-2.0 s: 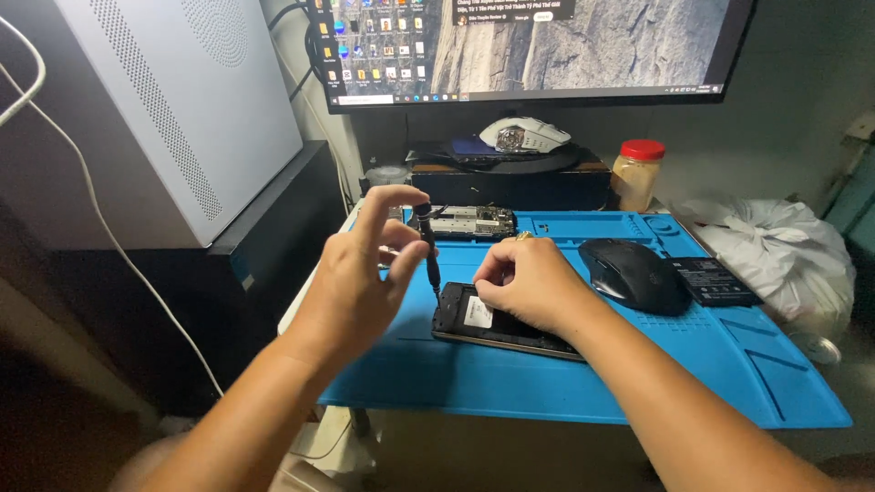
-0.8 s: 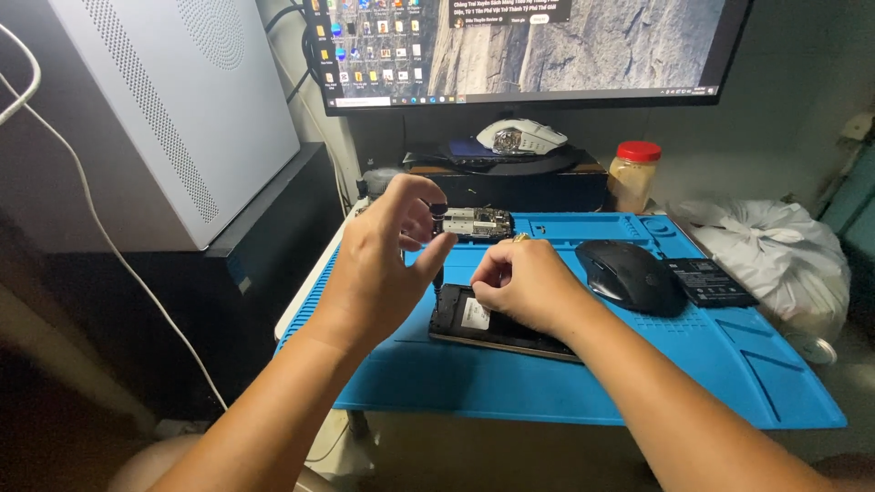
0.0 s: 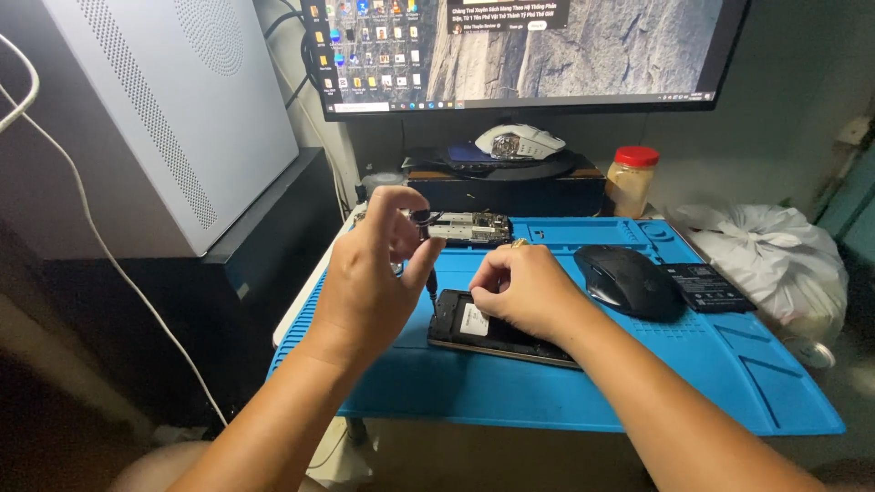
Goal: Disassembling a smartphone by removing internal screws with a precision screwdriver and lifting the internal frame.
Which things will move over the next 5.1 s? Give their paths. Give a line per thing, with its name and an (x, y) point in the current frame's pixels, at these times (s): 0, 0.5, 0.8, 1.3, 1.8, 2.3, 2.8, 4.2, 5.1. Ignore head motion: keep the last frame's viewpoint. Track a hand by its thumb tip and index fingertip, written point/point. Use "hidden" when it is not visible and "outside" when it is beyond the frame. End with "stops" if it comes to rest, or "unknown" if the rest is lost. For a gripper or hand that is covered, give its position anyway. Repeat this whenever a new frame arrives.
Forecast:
black precision screwdriver: (427, 260) (428, 259) (425, 261) (432, 262) (440, 272) (445, 274) (438, 275) (384, 240) (367, 262)
left hand: (429, 244)/(419, 204) (432, 245)/(419, 206) (428, 247)/(415, 206) (435, 256)/(421, 214) (445, 272)/(436, 226) (454, 275)/(447, 223) (445, 275)/(437, 223) (398, 233)/(382, 232) (367, 250)/(365, 246)
right hand: (473, 301)/(478, 302) (474, 301)/(477, 302) (473, 301)/(478, 301) (477, 304)/(479, 303) (481, 311)/(486, 310) (481, 314)/(488, 314) (474, 310)/(480, 307) (470, 309)/(471, 306) (487, 346)/(508, 312)

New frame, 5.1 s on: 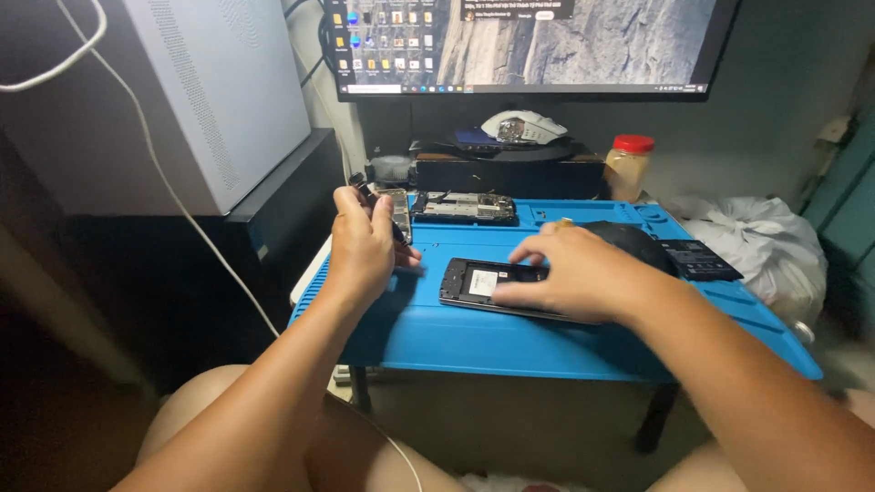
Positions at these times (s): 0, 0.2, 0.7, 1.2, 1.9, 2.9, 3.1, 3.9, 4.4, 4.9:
black precision screwdriver: (383, 216) (384, 220) (377, 216) (380, 219) (380, 219) (422, 204) (427, 217) (446, 211) stops
black smartphone with open back and white label: (510, 290) (520, 292) (522, 286) (541, 208) (519, 256) (525, 299) stops
left hand: (383, 202)/(380, 202) (384, 203)/(379, 201) (376, 200)/(374, 202) (381, 199)/(370, 203) (379, 205)/(377, 207) (435, 204)/(393, 153) (437, 211)/(404, 161) (447, 222)/(437, 163) (454, 211)/(448, 159) (453, 215)/(445, 159)
right hand: (498, 291)/(516, 266) (536, 318)/(541, 267) (540, 328)/(532, 261) (574, 171)/(565, 136) (512, 226)/(492, 217) (509, 267)/(500, 269) (507, 269)/(499, 270) (512, 270)/(507, 266) stops

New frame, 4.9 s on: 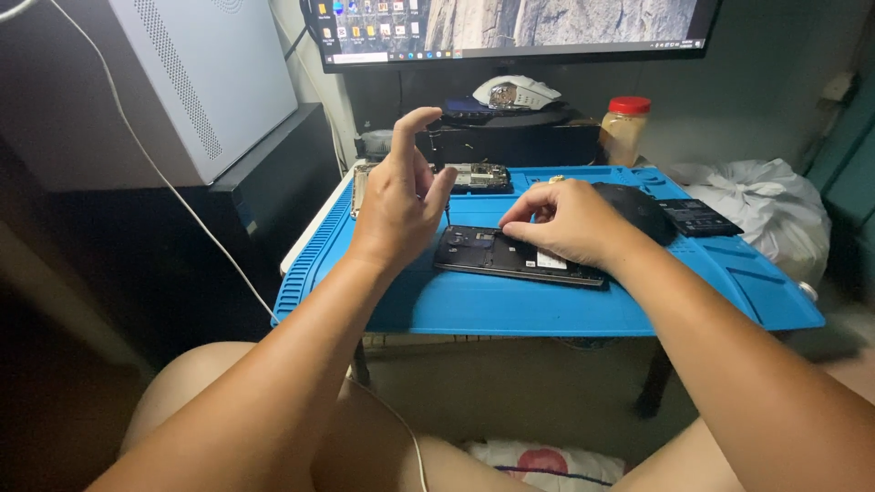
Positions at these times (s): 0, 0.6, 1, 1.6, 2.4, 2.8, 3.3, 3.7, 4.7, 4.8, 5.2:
black precision screwdriver: (440, 169) (439, 167) (442, 167) (408, 167) (388, 159) (431, 174) (434, 173) (444, 170) stops
left hand: (444, 173)/(433, 113) (444, 175)/(431, 111) (446, 184)/(436, 109) (420, 171)/(383, 115) (413, 160)/(389, 138) (447, 182)/(411, 120) (448, 185)/(417, 119) (449, 188)/(432, 114) (455, 182)/(438, 112) stops

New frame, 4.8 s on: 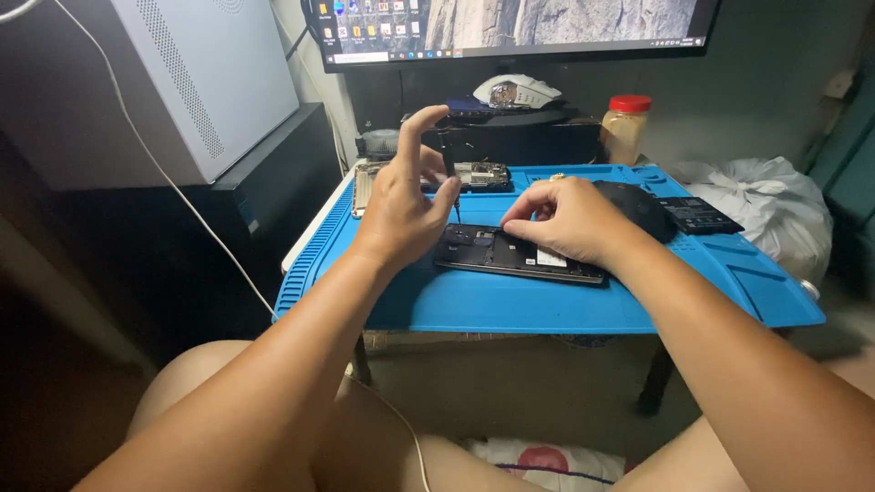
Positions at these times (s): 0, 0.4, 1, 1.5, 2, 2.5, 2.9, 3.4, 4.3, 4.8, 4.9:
black precision screwdriver: (450, 165) (447, 166) (444, 166) (400, 163) (392, 157) (434, 173) (431, 169) (442, 167) (448, 165) (449, 165) (439, 163)
left hand: (453, 181)/(441, 110) (453, 178)/(439, 111) (451, 184)/(427, 107) (418, 169)/(405, 152) (411, 157)/(398, 140) (445, 180)/(429, 149) (444, 182)/(431, 148) (461, 189)/(429, 114) (454, 181)/(442, 104) (455, 186)/(429, 103) (454, 180)/(426, 108)

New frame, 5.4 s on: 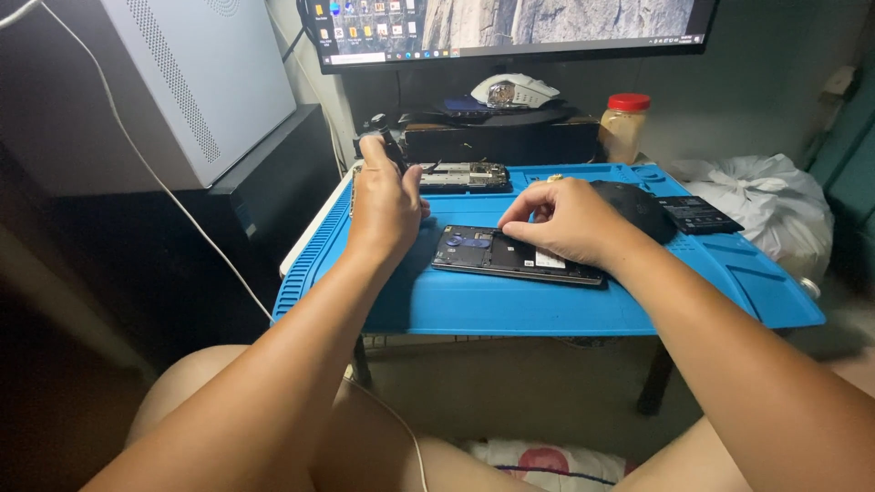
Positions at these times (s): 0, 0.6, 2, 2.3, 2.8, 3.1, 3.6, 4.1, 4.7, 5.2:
black precision screwdriver: (398, 163) (448, 168) (479, 171) (475, 172) (480, 173) (495, 172) (486, 174) (479, 177) stops
left hand: (417, 167)/(394, 151) (463, 186)/(431, 114) (482, 189)/(473, 113) (483, 190)/(466, 116) (488, 191)/(474, 118) (492, 180)/(505, 115) (481, 188)/(487, 115) (474, 194)/(475, 116) (480, 196)/(476, 119) (480, 204)/(465, 116)

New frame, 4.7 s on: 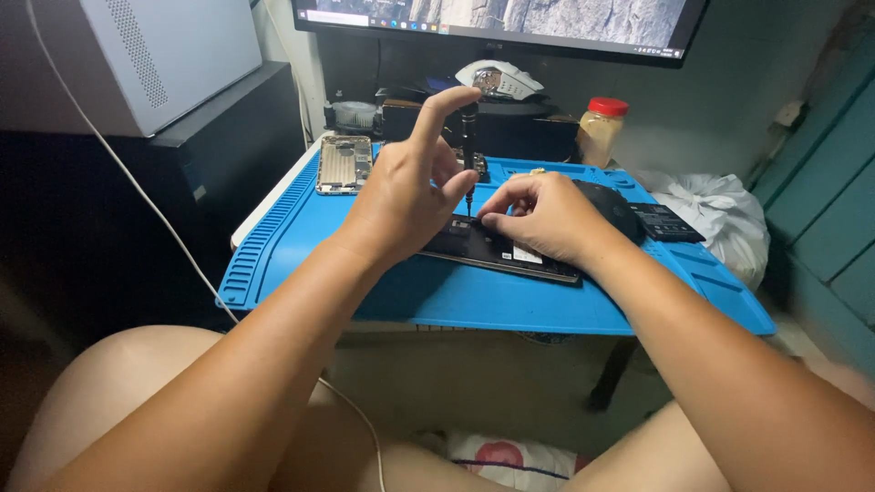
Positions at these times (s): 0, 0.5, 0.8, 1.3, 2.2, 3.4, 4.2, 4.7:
black precision screwdriver: (469, 154) (464, 155) (415, 133) (444, 161) (377, 136) (356, 132) (363, 139) (373, 141)
black computer mouse: (611, 208) (611, 208) (611, 208) (611, 208) (611, 208) (585, 200) (576, 169) (559, 166)
left hand: (467, 179)/(474, 92) (466, 187)/(461, 87) (429, 163)/(422, 142) (455, 180)/(427, 117) (398, 154)/(381, 138) (376, 147)/(353, 128) (380, 151)/(360, 132) (389, 153)/(362, 106)
right hand: (485, 220)/(479, 220) (483, 220)/(484, 221) (485, 221)/(481, 222) (484, 222)/(480, 223) (483, 220)/(479, 222) (551, 216)/(601, 170) (550, 171)/(597, 136) (520, 163)/(530, 132)

